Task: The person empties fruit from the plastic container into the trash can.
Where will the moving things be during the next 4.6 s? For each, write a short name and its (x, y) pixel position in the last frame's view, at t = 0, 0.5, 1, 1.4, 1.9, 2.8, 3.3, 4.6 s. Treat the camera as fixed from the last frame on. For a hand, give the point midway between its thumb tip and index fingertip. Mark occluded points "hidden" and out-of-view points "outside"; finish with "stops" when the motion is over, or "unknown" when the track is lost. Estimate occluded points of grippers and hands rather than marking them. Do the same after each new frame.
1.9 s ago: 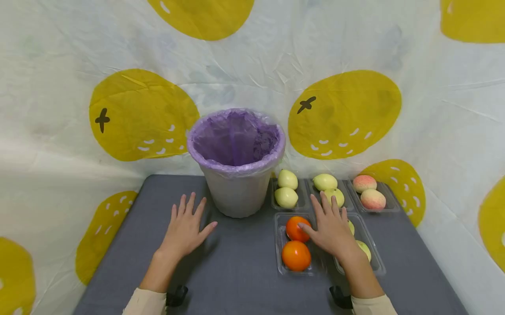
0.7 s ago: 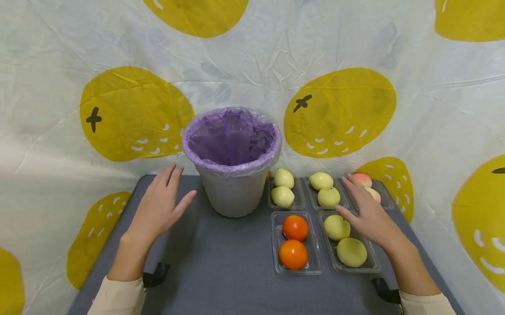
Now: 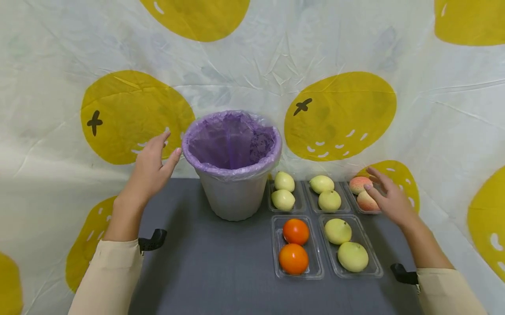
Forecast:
clear plastic container: (368, 198) (368, 198) (368, 198) (368, 198) (368, 198) (367, 196) (366, 197) (364, 179)
pink peach: (361, 185) (361, 185) (361, 185) (361, 185) (361, 185) (360, 185) (362, 187) (360, 166)
pink peach: (368, 200) (368, 200) (368, 200) (368, 200) (368, 200) (366, 201) (366, 203) (363, 184)
left hand: (180, 140) (187, 125) (193, 133) stops
right hand: (373, 176) (385, 173) (394, 177) (397, 177) (395, 182) (387, 193) (388, 198) (392, 175)

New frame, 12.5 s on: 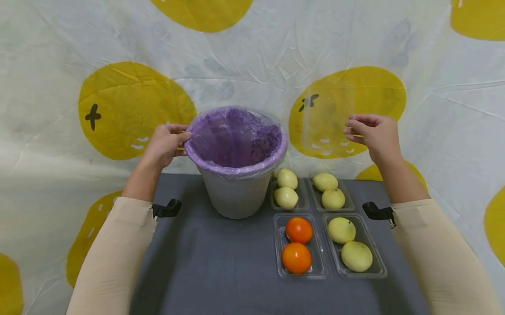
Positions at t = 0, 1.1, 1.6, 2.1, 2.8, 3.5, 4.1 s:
clear plastic container: (328, 118) (380, 174) (379, 189) (375, 200) stops
right hand: (355, 119) (404, 171) (402, 186) (400, 193) (398, 194) (394, 176) (366, 176)

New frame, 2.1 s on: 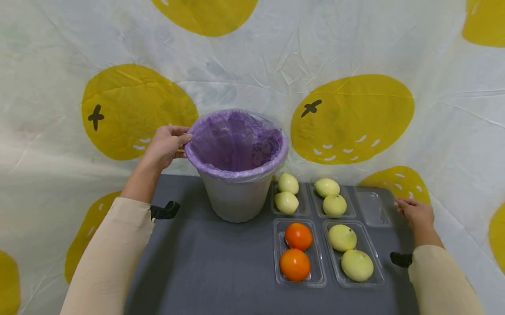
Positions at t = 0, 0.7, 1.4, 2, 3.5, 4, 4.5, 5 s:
clear plastic container: (332, 201) (332, 201) (332, 201) (332, 201) (331, 202) (331, 198) (333, 193) (334, 187)
pale yellow pear: (327, 187) (327, 187) (327, 187) (327, 187) (326, 188) (328, 184) (330, 178) (331, 172)
pale yellow pear: (335, 206) (335, 206) (335, 206) (335, 206) (334, 207) (334, 203) (334, 198) (335, 192)
right hand: (404, 201) (402, 202) (398, 183) (369, 182) (350, 199) (351, 194) (352, 190) (357, 185)

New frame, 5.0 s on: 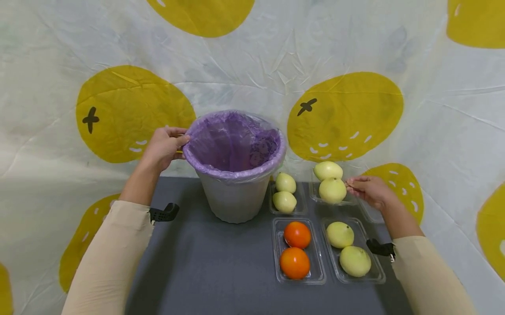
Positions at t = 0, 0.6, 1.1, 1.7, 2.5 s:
clear plastic container: (331, 186) (328, 171) (326, 154) (318, 126) (292, 105)
pale yellow pear: (328, 171) (325, 155) (322, 138) (314, 111) (287, 90)
pale yellow pear: (332, 190) (329, 176) (327, 160) (320, 134) (293, 113)
right hand: (353, 182) (352, 167) (352, 149) (346, 121) (316, 101)

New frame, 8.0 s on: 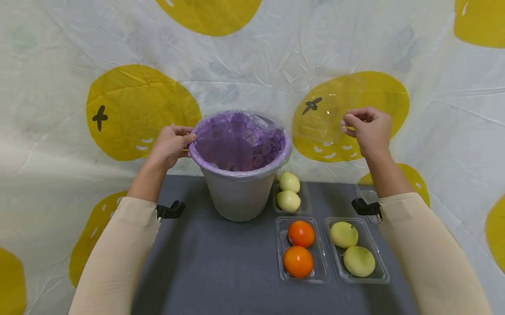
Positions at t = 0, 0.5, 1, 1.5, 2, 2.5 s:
clear plastic container: (335, 107) (343, 133) (341, 165) (337, 184) (333, 198) (332, 200)
right hand: (351, 114) (365, 141) (366, 168) (360, 185) (357, 192) (357, 197)

